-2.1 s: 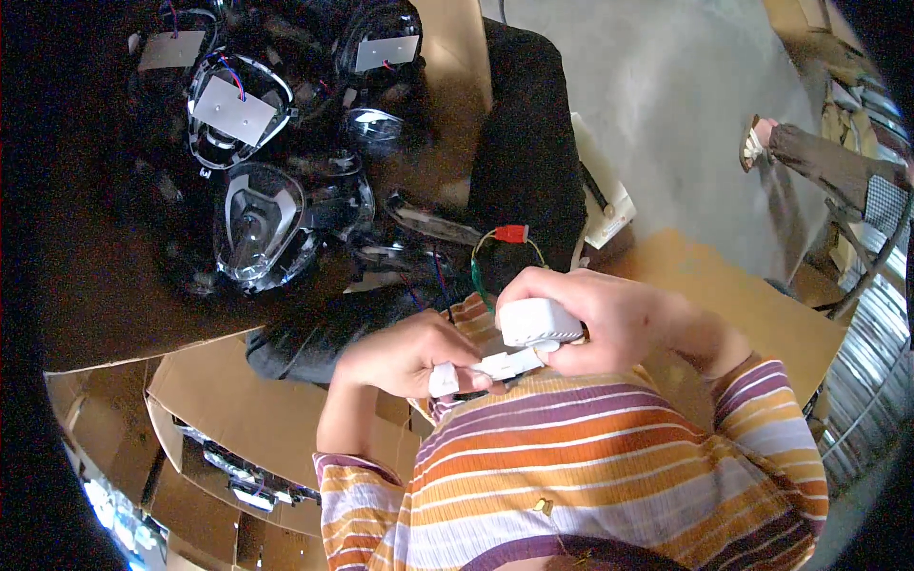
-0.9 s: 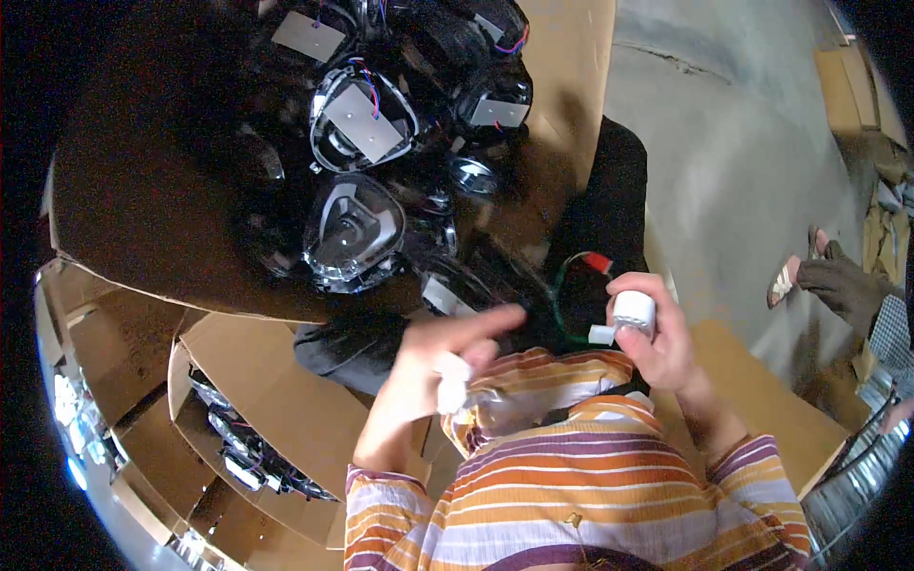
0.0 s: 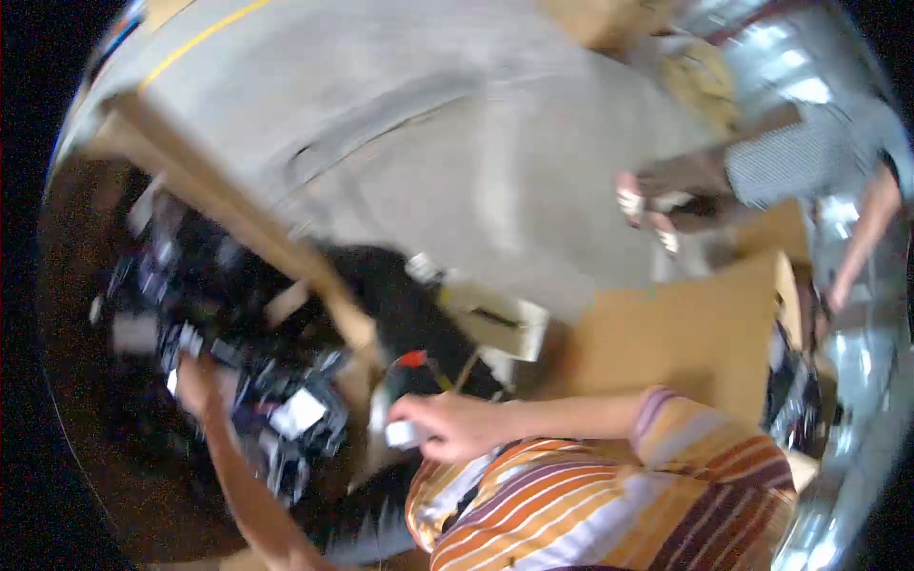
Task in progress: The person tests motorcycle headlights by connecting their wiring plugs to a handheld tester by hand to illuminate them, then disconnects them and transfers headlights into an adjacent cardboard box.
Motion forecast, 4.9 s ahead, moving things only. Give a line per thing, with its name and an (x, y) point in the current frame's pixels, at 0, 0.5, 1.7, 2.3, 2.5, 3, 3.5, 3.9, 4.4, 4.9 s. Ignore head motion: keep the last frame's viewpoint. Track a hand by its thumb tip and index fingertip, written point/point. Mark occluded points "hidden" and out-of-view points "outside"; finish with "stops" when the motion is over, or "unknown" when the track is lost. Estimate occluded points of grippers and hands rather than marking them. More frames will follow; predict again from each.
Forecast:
white handheld tester with coloured wires: (406, 433) (432, 386) (428, 418) (458, 374) (468, 368) (530, 307) (506, 349) (480, 348) (471, 351) (452, 356)
bunch of black wired headlights: (293, 425) (271, 421) (291, 465) (331, 431) (333, 432) (360, 429) (354, 433) (306, 445) (320, 384) (296, 407)
left hand: (200, 358)/(188, 362) (171, 382)/(175, 379) (343, 462)/(331, 448) (410, 434)/(393, 403) (413, 433)/(398, 401) (479, 387)/(468, 358) (468, 402)/(452, 368) (297, 430)/(308, 408) (244, 341)/(243, 343) (244, 385)/(231, 369)
right hand: (425, 448)/(393, 420) (448, 404)/(424, 372) (437, 439)/(408, 413) (457, 415)/(428, 378) (467, 403)/(443, 368) (537, 328)/(513, 295) (506, 347)/(490, 333) (488, 342)/(466, 336) (472, 347)/(457, 341) (452, 357)/(443, 350)

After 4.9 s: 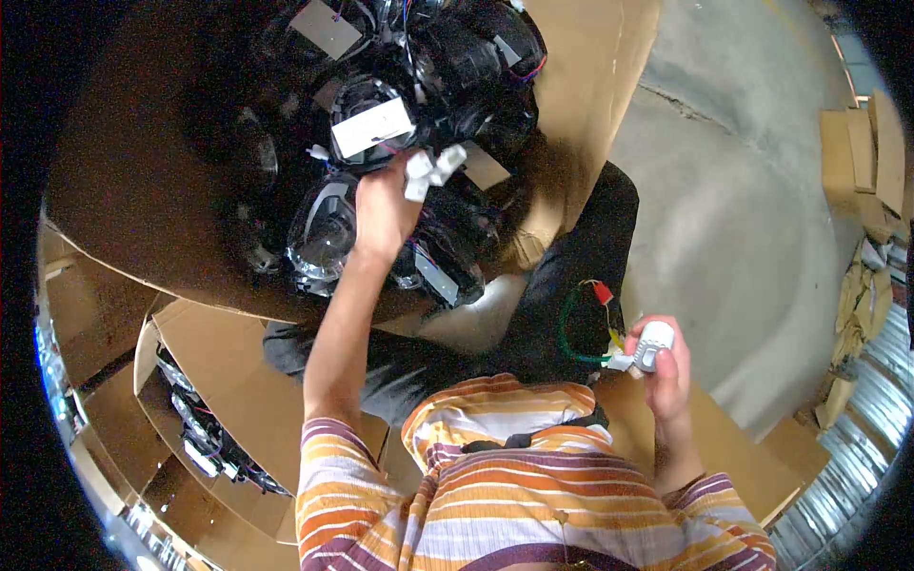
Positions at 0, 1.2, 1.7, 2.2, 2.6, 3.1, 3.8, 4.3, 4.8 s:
white handheld tester with coloured wires: (653, 345) (677, 387) (663, 409) (669, 420) (698, 389) (700, 373) (669, 347) (660, 341) (647, 356)
bunch of black wired headlights: (450, 236) (476, 333) (491, 335) (466, 330) (467, 329) (452, 329) (452, 215) (447, 214) (469, 161)
left hand: (419, 172)/(421, 147) (574, 429)/(582, 418) (556, 450)/(549, 445) (578, 445)/(578, 437) (611, 431)/(609, 419) (570, 395)/(579, 363) (421, 71)/(402, 84) (415, 71)/(406, 76) (443, 141)/(467, 117)
right hand: (664, 351)/(639, 330) (646, 413)/(655, 368) (635, 430)/(640, 397) (644, 443)/(642, 411) (688, 408)/(694, 367) (705, 389)/(689, 350) (673, 355)/(655, 331) (658, 347)/(647, 325) (641, 366)/(634, 339)

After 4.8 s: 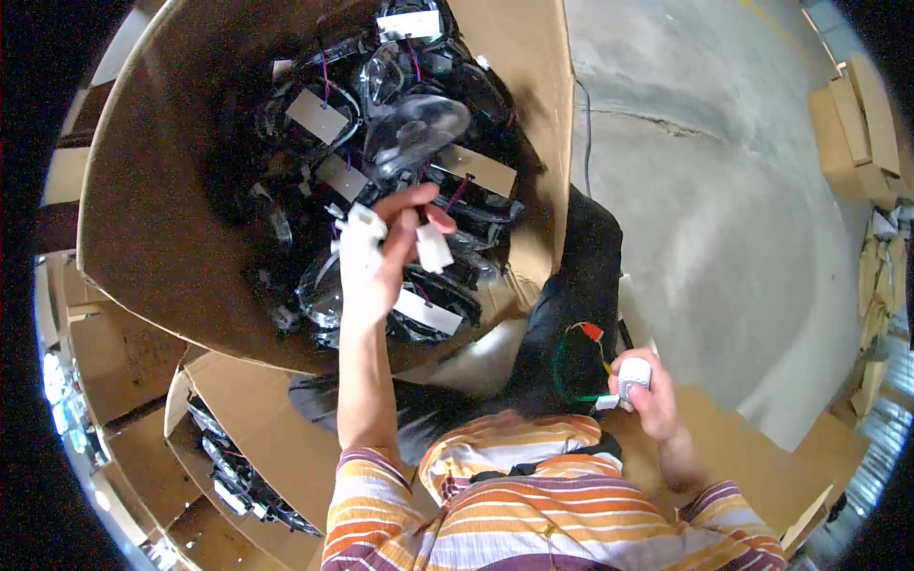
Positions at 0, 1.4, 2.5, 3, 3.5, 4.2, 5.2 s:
white handheld tester with coloured wires: (633, 381) (630, 427) (619, 442) (610, 445) (602, 451) (636, 405) (610, 361)
bunch of black wired headlights: (436, 228) (493, 333) (512, 351) (510, 353) (507, 356) (450, 332) (388, 226)
left hand: (411, 215)/(429, 191) (549, 443)/(563, 421) (547, 474)/(563, 454) (544, 473)/(555, 455) (537, 483)/(540, 466) (477, 413)/(485, 379) (326, 75)/(327, 84)
right hand: (626, 391)/(620, 367) (612, 443)/(617, 407) (606, 464)/(602, 431) (598, 470)/(592, 436) (591, 475)/(585, 436) (618, 427)/(619, 396) (595, 387)/(596, 356)

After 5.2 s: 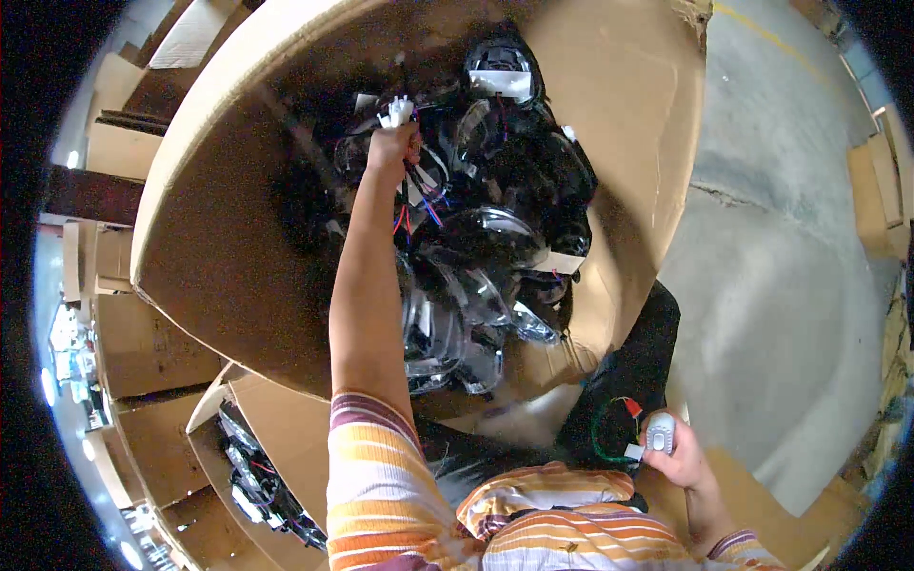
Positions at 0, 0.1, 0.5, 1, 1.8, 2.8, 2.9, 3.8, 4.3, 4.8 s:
white handheld tester with coloured wires: (660, 434) (657, 433) (654, 434) (650, 437) (656, 464) (676, 479) (681, 478) (674, 482) (678, 465) (685, 436)
bunch of black wired headlights: (464, 285) (465, 285) (465, 286) (460, 284) (544, 392) (541, 388) (543, 389) (538, 396) (528, 392) (329, 533)
left hand: (415, 122)/(415, 132) (419, 120)/(418, 130) (429, 122)/(422, 132) (420, 133)/(413, 135) (523, 396)/(527, 394) (570, 461)/(579, 442) (567, 471)/(580, 448) (562, 498)/(583, 475) (568, 495)/(585, 469) outside
right hand: (643, 456)/(648, 429) (643, 456)/(647, 431) (639, 457)/(643, 435) (635, 459)/(639, 433) (638, 484)/(643, 454) (655, 499)/(663, 468) (658, 500)/(666, 468) (658, 504)/(664, 466) (675, 480)/(669, 445) (668, 457)/(676, 421)

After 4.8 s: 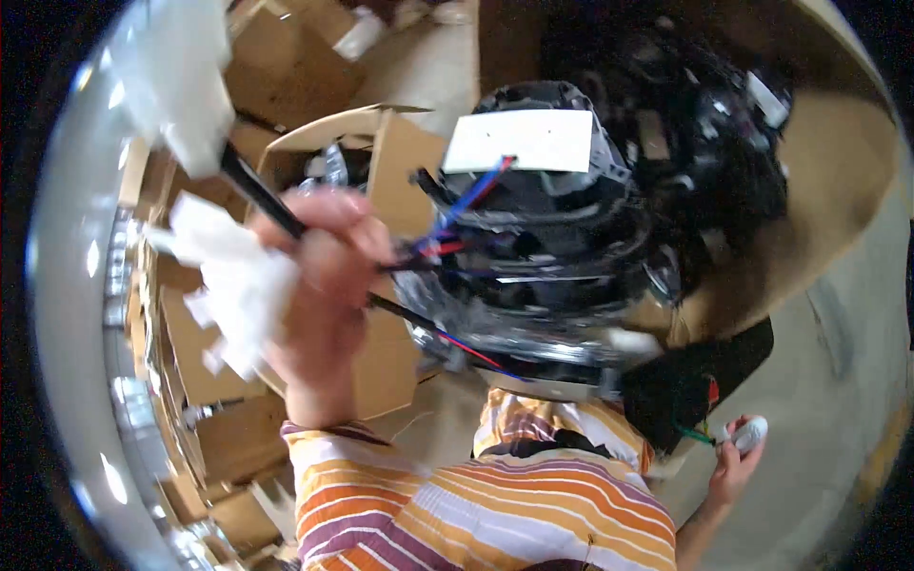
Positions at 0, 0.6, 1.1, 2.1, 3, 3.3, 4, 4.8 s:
white handheld tester with coloured wires: (748, 435) (734, 402) (709, 395) (704, 414) (690, 402) (706, 402) (710, 415) (737, 436)
bunch of black wired headlights: (531, 236) (274, 257) (297, 267) (315, 239) stops
black headlight with metal plate and blue LEDs: hidden (574, 274) (574, 274) (552, 236) (634, 304) (636, 314) (653, 328) (652, 334)
left hand: (317, 243)/(348, 209) (201, 257)/(205, 259) (285, 325)/(279, 327) (546, 263)/(545, 267) (623, 362)/(645, 351) (635, 404)/(628, 405) (653, 405)/(631, 413) (704, 419)/(682, 428)
right hand: (726, 446)/(749, 418) (719, 417)/(733, 384) (693, 410)/(705, 380) (690, 421)/(702, 399) (670, 410)/(683, 383) (680, 413)/(693, 385) (684, 426)/(700, 399) (710, 443)/(730, 419)

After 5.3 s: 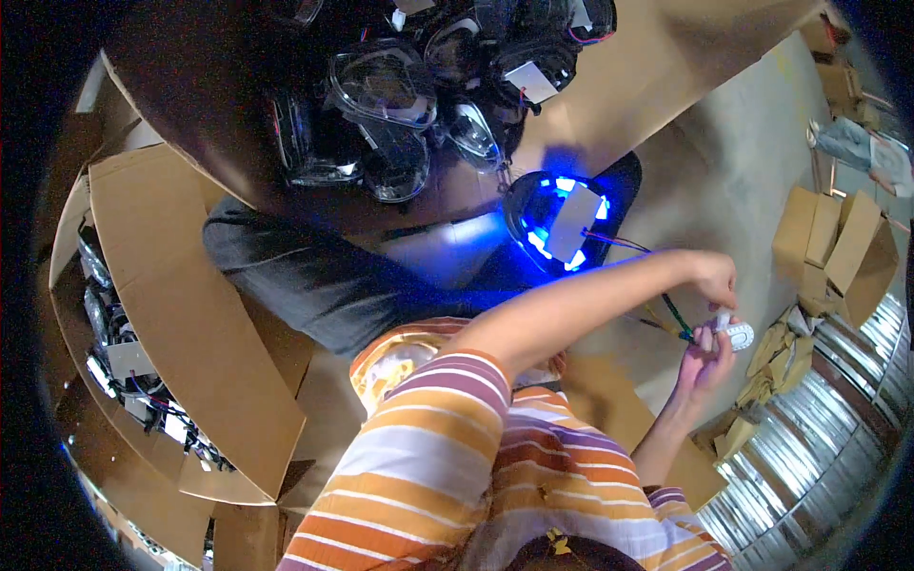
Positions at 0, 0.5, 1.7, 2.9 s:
white handheld tester with coloured wires: (734, 335) (677, 324) (607, 338) (591, 333)
black headlight with metal plate and blue LEDs: (566, 223) (547, 220) (490, 246) (423, 249)
left hand: (732, 311)/(717, 307) (652, 310)/(633, 325) (530, 237)/(545, 197) (420, 285)/(432, 249)
right hand: (719, 334)/(731, 318) (655, 337)/(670, 310) (587, 366)/(593, 319) (573, 351)/(576, 320)

